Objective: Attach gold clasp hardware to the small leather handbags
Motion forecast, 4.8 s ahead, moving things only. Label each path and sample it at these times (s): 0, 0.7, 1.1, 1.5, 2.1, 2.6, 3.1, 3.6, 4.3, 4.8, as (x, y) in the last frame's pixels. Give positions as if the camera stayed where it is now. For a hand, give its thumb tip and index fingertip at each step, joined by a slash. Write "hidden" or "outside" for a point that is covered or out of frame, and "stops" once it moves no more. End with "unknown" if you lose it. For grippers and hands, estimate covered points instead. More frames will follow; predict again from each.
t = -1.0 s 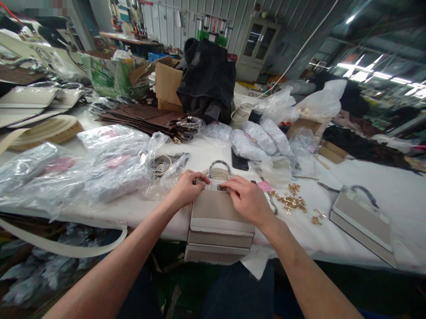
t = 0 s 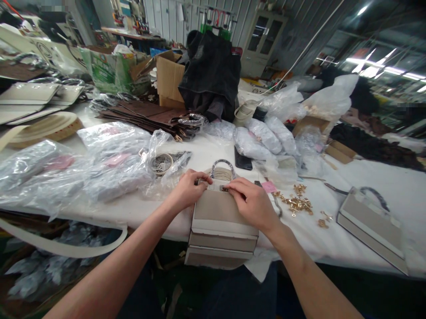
beige leather handbag panel with handle: (224, 208) (222, 208) (222, 209) (222, 209) (221, 211) (226, 208) (221, 206) (223, 206) (224, 197) (225, 195)
left hand: (204, 184)/(212, 183) (204, 183)/(211, 183) (204, 183)/(211, 183) (204, 184)/(210, 183) (206, 184)/(211, 184) (207, 185)/(210, 184) (214, 184)/(210, 182) (215, 184)/(209, 182) (204, 188)/(208, 183) (204, 191)/(209, 184)
right hand: (233, 190)/(223, 188) (236, 191)/(223, 189) (236, 190)/(221, 190) (244, 191)/(227, 185) (236, 191)/(221, 191) (276, 184)/(262, 177) (333, 209)/(323, 205) (304, 202)/(295, 199) unknown

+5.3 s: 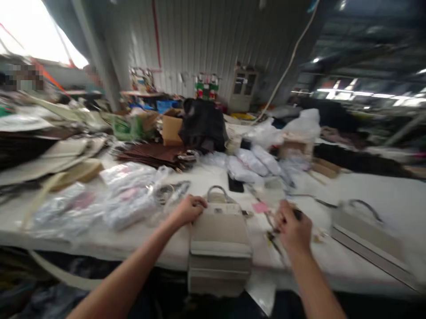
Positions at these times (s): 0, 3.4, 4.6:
dark metal pliers: (288, 222) hidden (226, 201)
left hand: (205, 213)/(210, 212) (204, 212)/(211, 209) (204, 215)/(220, 214)

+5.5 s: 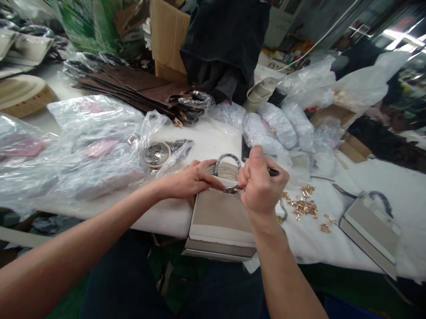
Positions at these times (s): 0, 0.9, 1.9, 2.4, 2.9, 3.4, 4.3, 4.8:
dark metal pliers: (250, 182) (250, 183) (249, 189) (242, 188) (242, 187) (235, 181) (238, 183) (235, 193)
left hand: (208, 185)/(224, 190) (207, 186)/(224, 193) (206, 188)/(225, 194) (207, 189)/(225, 195) (204, 190)/(225, 194) (206, 192)/(225, 194) (207, 186)/(218, 180) (207, 186)/(218, 181)
right hand: (255, 146)/(252, 179) (259, 145)/(255, 178) (266, 148)/(265, 184) (256, 144)/(256, 180) (257, 142)/(259, 178) (239, 133)/(246, 164) (246, 128)/(252, 162) (244, 155)/(239, 186)

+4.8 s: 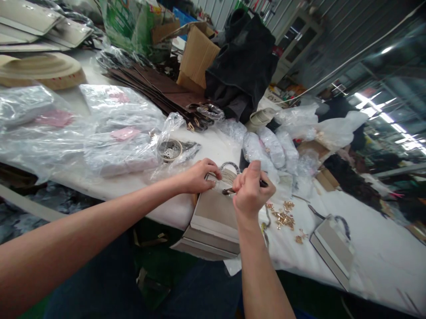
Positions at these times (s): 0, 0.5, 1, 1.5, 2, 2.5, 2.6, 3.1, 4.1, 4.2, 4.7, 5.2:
dark metal pliers: (241, 188) (235, 177) (236, 181) (260, 201) (265, 198) (267, 195) (271, 201) (264, 201) (245, 183) (244, 182) (257, 211) (270, 221)
left hand: (211, 184)/(221, 181) (212, 184)/(220, 181) (214, 186)/(220, 182) (218, 187)/(224, 184) (226, 189)/(233, 190) (234, 195)/(244, 195) (231, 192)/(240, 194) (221, 191)/(236, 188) (222, 190)/(233, 184) (222, 190)/(232, 186) (222, 187)/(233, 187) (230, 197)/(230, 189)
right hand: (254, 159)/(244, 184) (248, 138)/(252, 157) (244, 146)/(243, 170) (291, 169)/(273, 197) (285, 167)/(267, 189) (277, 168)/(264, 192) (279, 170)/(266, 195) (290, 169)/(273, 195) (255, 149)/(248, 174) (257, 148)/(252, 173) (295, 185)/(280, 210) (311, 197)/(285, 220)

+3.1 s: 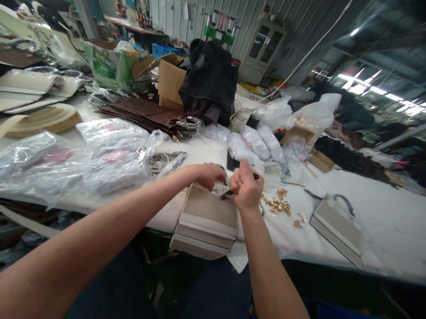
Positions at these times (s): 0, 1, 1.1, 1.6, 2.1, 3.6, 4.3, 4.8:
beige leather handbag panel with handle: (209, 211) (209, 211) (208, 212) (209, 209) (210, 211) (209, 216) (208, 219) (208, 220)
dark metal pliers: (235, 189) (220, 177) (220, 177) (233, 200) (241, 204) (238, 207) (227, 198) (226, 197)
left hand: (208, 191)/(223, 185) (209, 189)/(220, 183) (209, 189)/(219, 184) (206, 187)/(219, 184) (214, 193)/(216, 188) (209, 201)/(216, 196) stops
right hand: (246, 158)/(244, 183) (220, 148)/(223, 169) (222, 146)/(226, 168) (255, 170)/(253, 195) (265, 177)/(256, 202) (250, 178)/(247, 202) (240, 171)/(237, 196) (240, 169)/(240, 193)

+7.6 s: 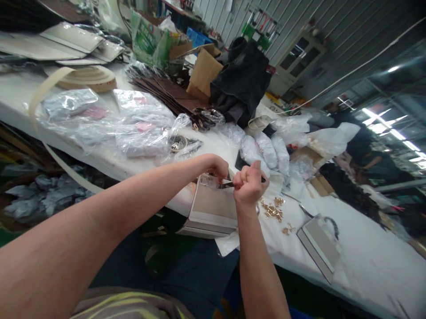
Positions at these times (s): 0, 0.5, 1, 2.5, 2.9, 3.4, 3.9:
beige leather handbag panel with handle: (214, 203) (216, 203) (218, 203) (218, 197) (217, 194) stops
dark metal pliers: (236, 183) (242, 185) (265, 206) (280, 204) stops
left hand: (220, 186)/(223, 185) (223, 185)/(224, 183) (227, 184)/(225, 184) (213, 170)/(203, 171) (205, 169)/(199, 169) unknown
right hand: (259, 163)/(250, 185) (266, 156)/(259, 180) (260, 179)/(261, 190) (242, 186)/(242, 177) (245, 187)/(248, 176) unknown

